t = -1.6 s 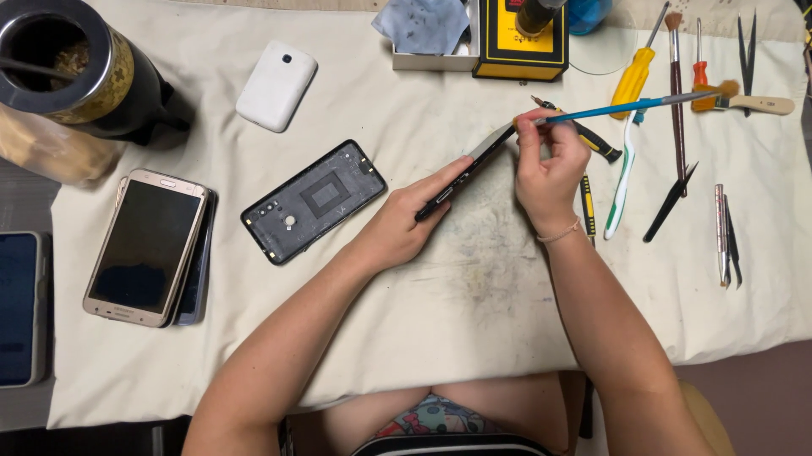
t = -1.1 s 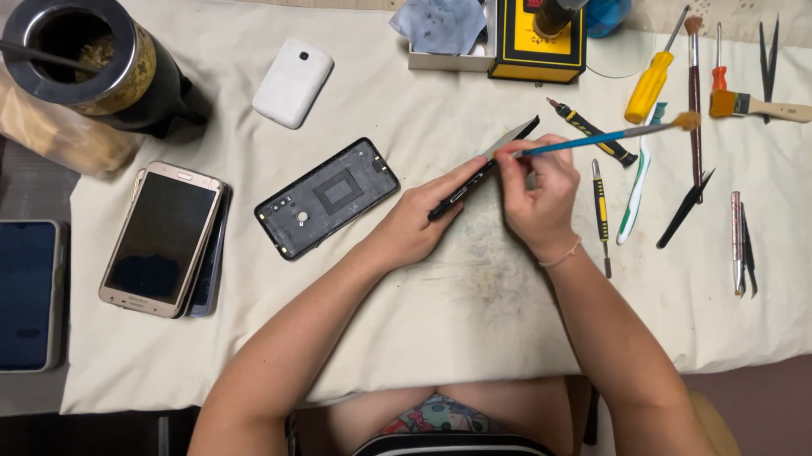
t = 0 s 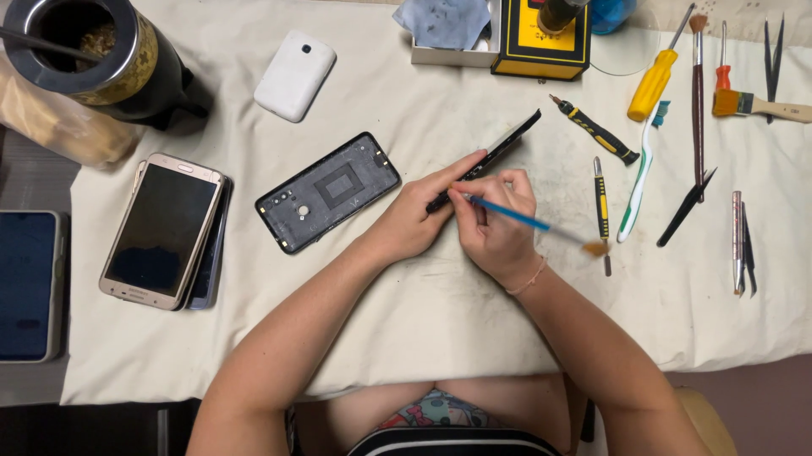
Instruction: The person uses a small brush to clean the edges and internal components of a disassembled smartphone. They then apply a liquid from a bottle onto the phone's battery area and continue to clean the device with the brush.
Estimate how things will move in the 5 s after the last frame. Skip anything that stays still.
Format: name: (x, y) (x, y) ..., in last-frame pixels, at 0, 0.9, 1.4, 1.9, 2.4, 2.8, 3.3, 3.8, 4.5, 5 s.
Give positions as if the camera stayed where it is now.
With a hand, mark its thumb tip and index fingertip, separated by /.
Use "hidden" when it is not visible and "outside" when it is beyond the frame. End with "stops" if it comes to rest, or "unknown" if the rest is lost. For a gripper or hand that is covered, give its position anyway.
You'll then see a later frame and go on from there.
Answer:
blue double-ended brush: (527, 220) (577, 158) (631, 114) (538, 186) (490, 241) (478, 262) (547, 195) (615, 130) (603, 146) (585, 174)
right hand: (452, 189)/(458, 184) (498, 148)/(501, 148) (545, 112)/(543, 116) (481, 161)/(483, 162) (434, 206)/(436, 204) (426, 213)/(429, 210) (476, 173)/(479, 170) (523, 124)/(526, 127) (530, 122)/(532, 125) (501, 154)/(500, 155)

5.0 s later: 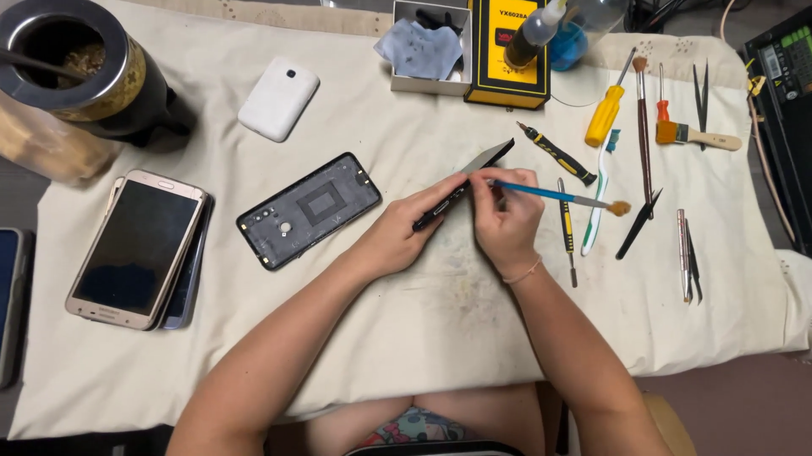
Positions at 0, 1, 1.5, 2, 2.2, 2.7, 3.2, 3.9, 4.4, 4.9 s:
black smartphone without back cover: (464, 182) (466, 180) (460, 193) (473, 187) (461, 178) (447, 163) stops
blue double-ended brush: (551, 194) (462, 283) (557, 267) (585, 186) (612, 178) (605, 161) (552, 251) (558, 242) (618, 143) (599, 181)
left hand: (440, 216)/(465, 174) (446, 221)/(459, 177) (435, 203)/(437, 193) (480, 201)/(507, 134) (459, 195)/(505, 147) (389, 170)/(489, 128) (410, 143)/(488, 132) (408, 147)/(489, 133) (408, 141)/(492, 132) (402, 136)/(487, 131)
right hand: (475, 175)/(475, 176) (405, 235)/(407, 232) (464, 227)/(462, 218) (509, 188)/(502, 180) (518, 175)/(512, 173) (476, 146)/(478, 148) (442, 187)/(445, 181) (441, 189)/(442, 189) (497, 128)/(491, 132) (479, 148)/(478, 152)

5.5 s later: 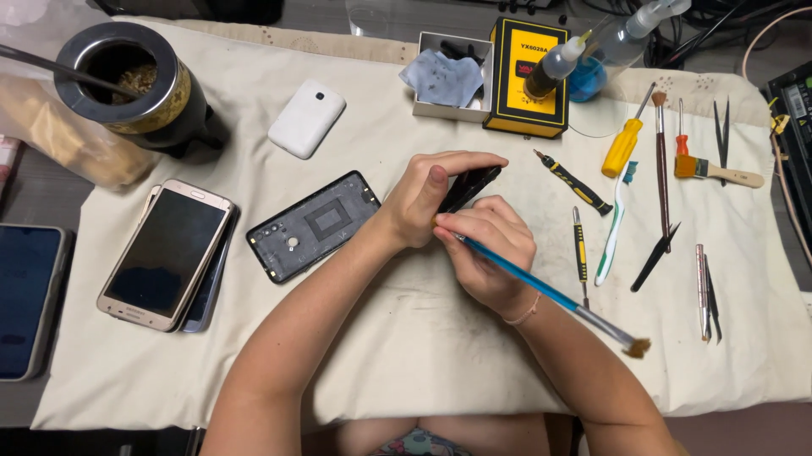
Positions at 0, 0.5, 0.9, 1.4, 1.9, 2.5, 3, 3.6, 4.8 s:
blue double-ended brush: (539, 286) (571, 245) (613, 184) (618, 188) (576, 241) (550, 279) (585, 230) (596, 216) (580, 244)
right hand: (439, 224)/(437, 222) (469, 191)/(469, 190) (508, 155)/(502, 157) (499, 166)/(497, 168) (464, 195)/(462, 194) (451, 209)/(452, 207) (486, 177)/(485, 176) (483, 176)/(482, 174) (474, 181)/(474, 180)

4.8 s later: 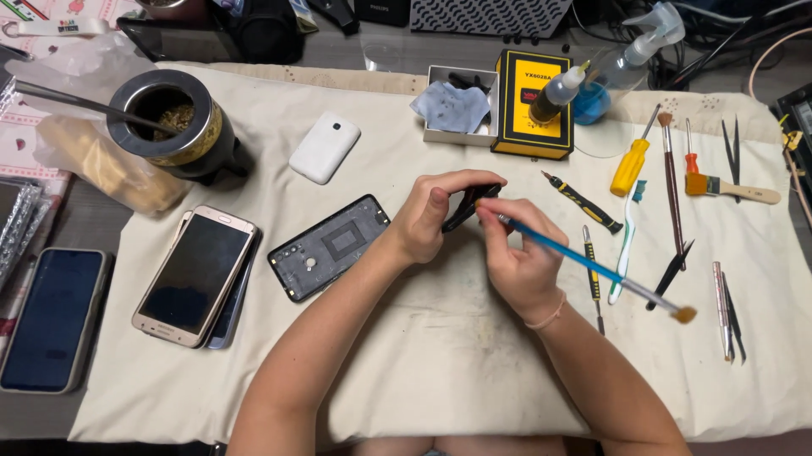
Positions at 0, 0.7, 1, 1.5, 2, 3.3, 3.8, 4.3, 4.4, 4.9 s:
black smartphone without back cover: (469, 204) (433, 205) (439, 216) (461, 222) (458, 229) (454, 243) stops
blue double-ended brush: (584, 261) (616, 233) (605, 237) (597, 241) (537, 276) (520, 169) (504, 175) (409, 229) (381, 219) (392, 189)
left hand: (430, 182)/(503, 179) (343, 128)/(453, 137) (360, 132)/(476, 169) (423, 151)/(505, 179) (421, 153)/(508, 181) (447, 313)/(427, 207) (447, 311)/(425, 207) (400, 222)/(408, 212) (380, 222)/(389, 222) (386, 230)/(367, 182)
right hand: (479, 202)/(479, 202) (548, 201)/(540, 190) (534, 213)/(531, 211) (526, 197)/(515, 187) (464, 222)/(450, 213) (482, 186)/(474, 204) (466, 193)/(459, 209) (413, 253)/(431, 247) (453, 202)/(471, 165) (591, 98)/(556, 93)

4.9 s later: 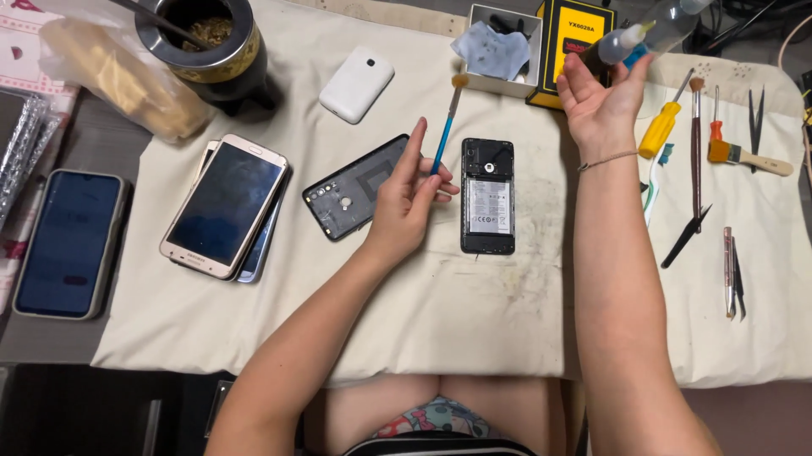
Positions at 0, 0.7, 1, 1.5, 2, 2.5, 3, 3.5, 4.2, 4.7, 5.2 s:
blue double-ended brush: (445, 133) (465, 173) (467, 174) (467, 178) (469, 181) (472, 176) (482, 171) (475, 159) (583, 151) (566, 125) (561, 115)
needle-tip squeeze bottle with black band: (612, 53) (609, 50) (613, 58) (619, 64) (626, 63) (600, 53) (598, 55) (597, 56) (584, 54) stops
left hand: (435, 176)/(421, 124) (454, 192)/(463, 173) (454, 194)/(463, 175) (454, 194)/(464, 180) (455, 197)/(463, 183) (457, 196)/(462, 174) (465, 195)/(473, 176) (459, 192)/(466, 164) (491, 240)/(480, 180) (486, 261)/(474, 173) (484, 260)/(474, 174)
right hand: (652, 53)/(608, 49) (590, 76)/(655, 43) (600, 84)/(668, 45) (608, 88)/(677, 54) (614, 85)/(680, 54) (625, 59)/(644, 17) (597, 48)/(584, 65) (580, 58)/(586, 58) (552, 134)/(529, 141) (533, 122)/(519, 142) (532, 116)/(515, 134)

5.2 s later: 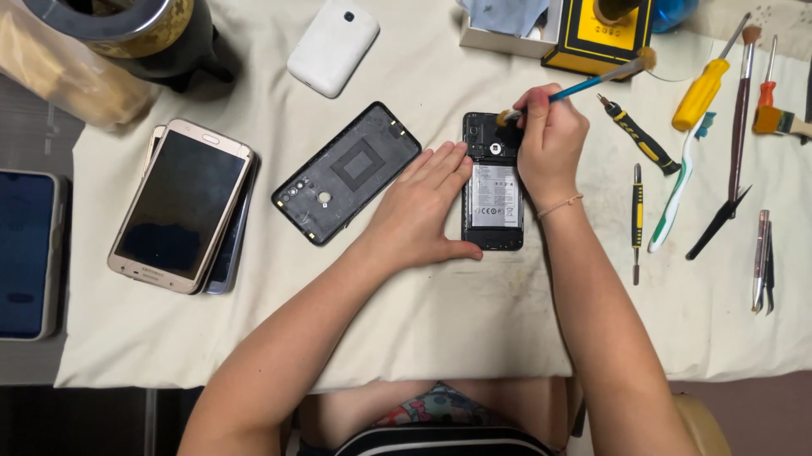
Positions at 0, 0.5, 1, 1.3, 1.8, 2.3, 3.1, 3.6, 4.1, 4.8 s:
blue double-ended brush: (576, 87) (572, 86) (561, 85) (552, 90) (546, 99) (539, 103) (557, 110) (573, 102) (576, 122) (555, 131)
right hand: (540, 89)/(519, 110) (539, 88)/(514, 109) (527, 91)/(504, 111) (516, 92)/(493, 114) (506, 94)/(485, 110) (500, 111)/(482, 144) (518, 109)/(495, 133) (535, 103)/(510, 127) (538, 122)/(516, 146) (520, 135)/(501, 155)

